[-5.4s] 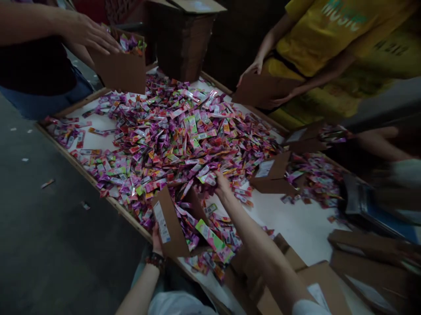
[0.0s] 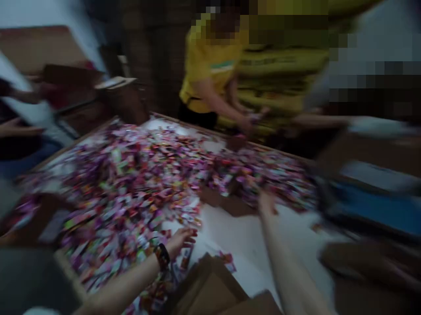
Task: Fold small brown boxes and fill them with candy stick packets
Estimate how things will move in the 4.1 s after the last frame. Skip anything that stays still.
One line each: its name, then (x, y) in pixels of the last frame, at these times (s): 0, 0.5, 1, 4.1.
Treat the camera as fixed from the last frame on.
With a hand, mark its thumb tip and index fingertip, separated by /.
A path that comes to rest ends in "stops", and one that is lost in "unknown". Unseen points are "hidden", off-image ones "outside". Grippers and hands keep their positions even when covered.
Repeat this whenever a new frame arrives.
small brown cardboard box: (39, 223) (30, 227) (21, 230) (180, 190)

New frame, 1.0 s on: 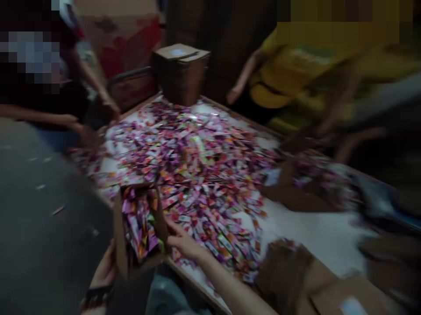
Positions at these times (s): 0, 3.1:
small brown cardboard box: (139, 229) (327, 197)
left hand: (122, 236)/(129, 232) (196, 243)/(190, 229)
right hand: (166, 241)/(155, 214) (234, 294)/(223, 256)

